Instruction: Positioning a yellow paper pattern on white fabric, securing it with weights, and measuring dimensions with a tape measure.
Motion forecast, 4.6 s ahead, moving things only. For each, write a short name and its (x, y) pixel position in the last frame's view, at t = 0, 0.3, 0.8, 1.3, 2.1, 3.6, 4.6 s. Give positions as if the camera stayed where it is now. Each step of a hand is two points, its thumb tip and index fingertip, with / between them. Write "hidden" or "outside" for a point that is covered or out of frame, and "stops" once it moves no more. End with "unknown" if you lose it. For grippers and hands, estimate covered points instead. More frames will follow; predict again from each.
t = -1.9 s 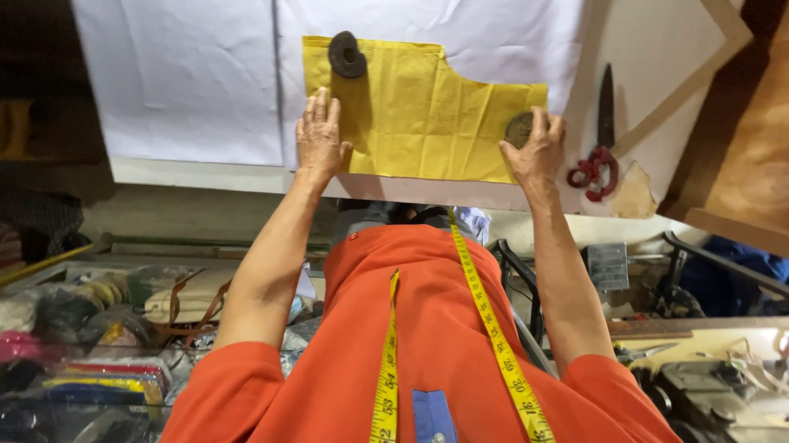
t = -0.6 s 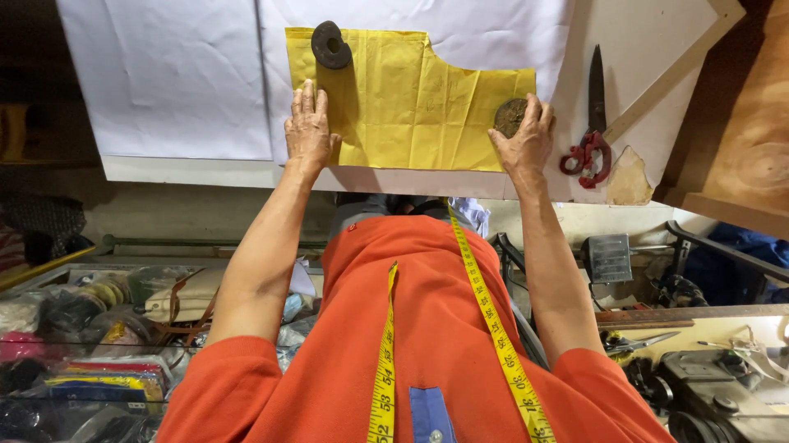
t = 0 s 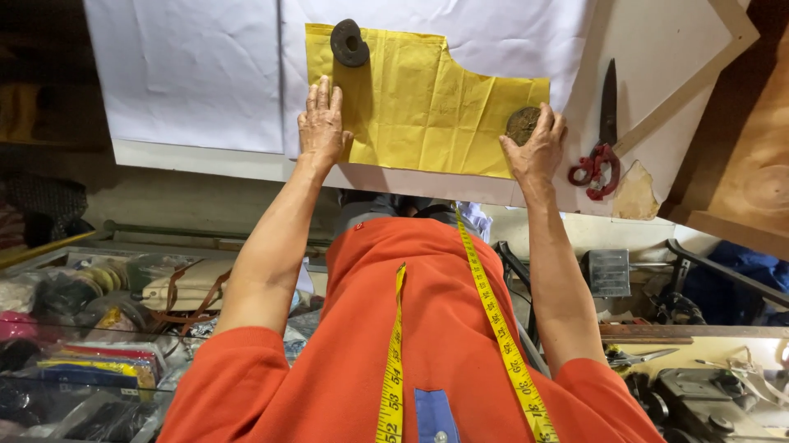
white fabric: (320, 59) (320, 59) (320, 59) (275, 116) (300, 83) outside (297, 2)
left hand: (349, 135)/(337, 86) (347, 134)/(333, 85) (261, 154)/(261, 151) (287, 136)/(279, 142) (284, 95)/(287, 107) (287, 22)/(281, 34) outside/(275, 3)
right hand: (502, 137)/(543, 104) (502, 136)/(543, 104) (498, 139)/(537, 106) (497, 138)/(533, 106) (498, 139)/(540, 106) (580, 65)/(581, 75) (343, 79)/(361, 14)

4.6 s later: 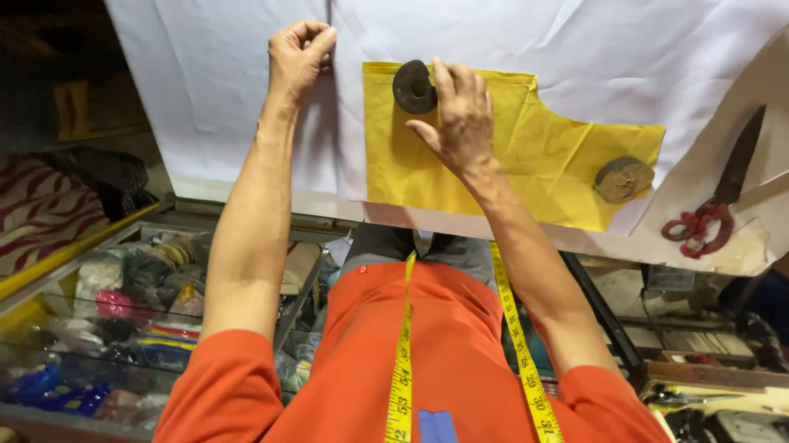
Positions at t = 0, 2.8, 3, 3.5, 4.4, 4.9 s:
yellow paper pattern: (505, 154) (484, 147) (494, 150) hidden hidden hidden
white fabric: (364, 55) (381, 93) (381, 93) (472, 130) (417, 117) (417, 119)
left hand: (334, 32)/(333, 36) (384, 187)/(366, 165) (386, 176)/(382, 174) unknown
right hand: (410, 125)/(439, 61) (733, 171)/(739, 184) (623, 226)/(639, 229) (640, 232)/(649, 235) (631, 224)/(635, 238) (628, 226)/(630, 234)

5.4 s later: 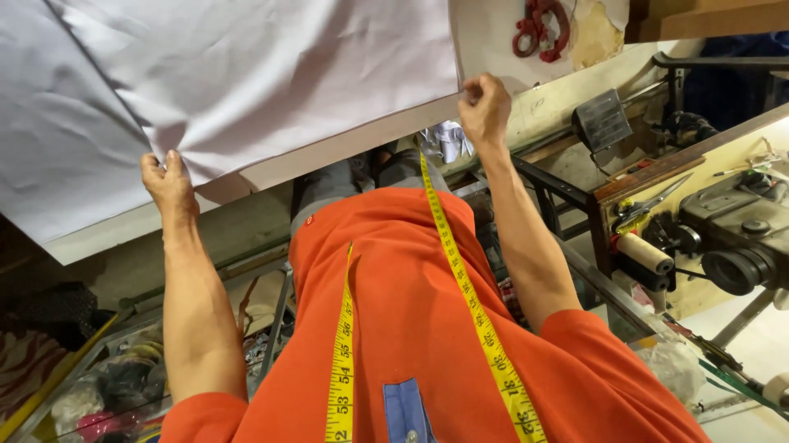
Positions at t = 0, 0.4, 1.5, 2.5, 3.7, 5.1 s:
white fabric: (253, 80) (245, 79) (235, 73) (234, 85) (244, 92) (267, 92)
left hand: (168, 151)/(165, 161) (168, 141)/(165, 147) (144, 164)/(129, 138) (150, 172)/(161, 167) (173, 176)/(163, 183) (113, 163)/(115, 170)
right hand: (463, 96)/(462, 87) (415, 141)/(408, 120) (439, 123)/(452, 105) (425, 103)/(435, 106) (447, 89)/(450, 94) (424, 94)/(433, 95)

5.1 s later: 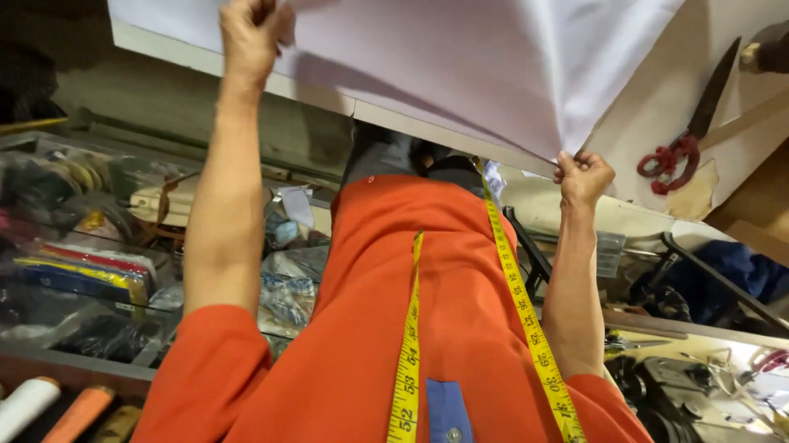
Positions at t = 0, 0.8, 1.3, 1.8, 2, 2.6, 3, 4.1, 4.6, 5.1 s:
white fabric: (432, 49) (416, 73) (411, 75) (413, 80) (412, 80) (450, 75) (482, 66) (414, 11) outside outside
left hand: (295, 9)/(289, 16) (291, 68)/(281, 73) (323, 89)/(322, 95) (454, 122)/(450, 133) (449, 126)/(444, 135) (328, 88)/(330, 103) (292, 46)/(289, 45) (324, 75)/(303, 59) (338, 80)/(297, 48) (327, 77)/(285, 45)
right hand: (559, 152)/(568, 159) (559, 152)/(565, 156) (557, 155)/(565, 159) (558, 155)/(566, 160) (560, 156)/(568, 159) (555, 159)/(561, 166) (554, 157)/(561, 164) (557, 156)/(578, 147) (313, 69)/(295, 18) outside

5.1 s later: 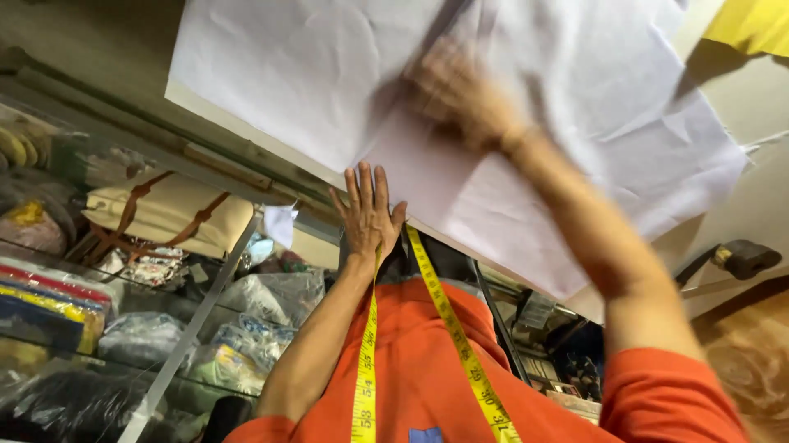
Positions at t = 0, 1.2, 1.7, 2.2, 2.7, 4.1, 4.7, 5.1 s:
white fabric: (481, 129) (451, 121) (450, 105) (432, 123) (432, 106) (429, 154) (463, 162) (473, 115)
left hand: (406, 201)/(379, 169) (443, 175)/(425, 131) (451, 182)/(435, 137) (460, 180)/(459, 137) (483, 203)/(492, 171) (500, 271)/(523, 255) (466, 250)/(464, 255) (447, 225)/(445, 197)
right hand: (445, 131)/(407, 84) (562, 187)/(563, 171) (650, 212)/(685, 184) (520, 274)/(552, 249) (582, 316)/(590, 316) (527, 306)/(559, 289) (515, 302)/(555, 286) (520, 302)/(556, 283)

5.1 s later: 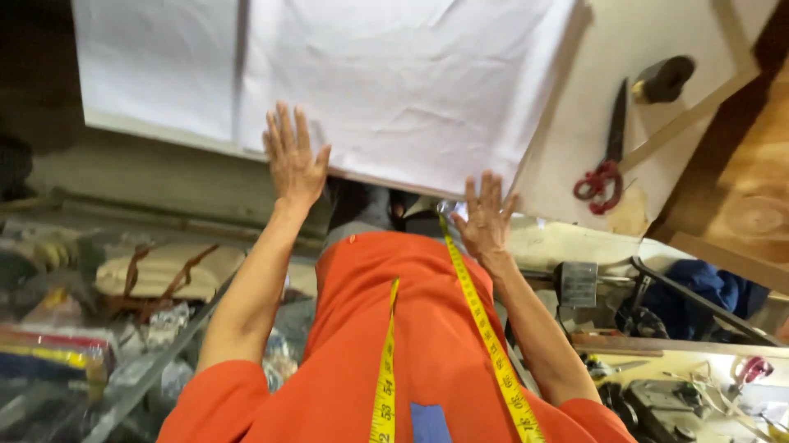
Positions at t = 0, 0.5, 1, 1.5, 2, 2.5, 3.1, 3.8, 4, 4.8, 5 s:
yellow paper pattern: hidden hidden hidden (416, 6) (371, 104) (389, 106) (385, 111) (394, 120) (399, 119) (437, 120) (439, 119)
white fabric: (364, 80) (304, 63) stops
left hand: (330, 148)/(303, 114) (394, 44)/(379, 3) unknown
right hand: (450, 211)/(471, 175) (460, 166)/(475, 144) (438, 107)/(436, 104) (484, 54)/(473, 59) (458, 159)/(469, 163) (486, 173)/(484, 180) (481, 182)/(484, 190) (480, 185)/(482, 195) (483, 186)/(484, 196) (526, 173)/(530, 175) (521, 171)/(520, 177)

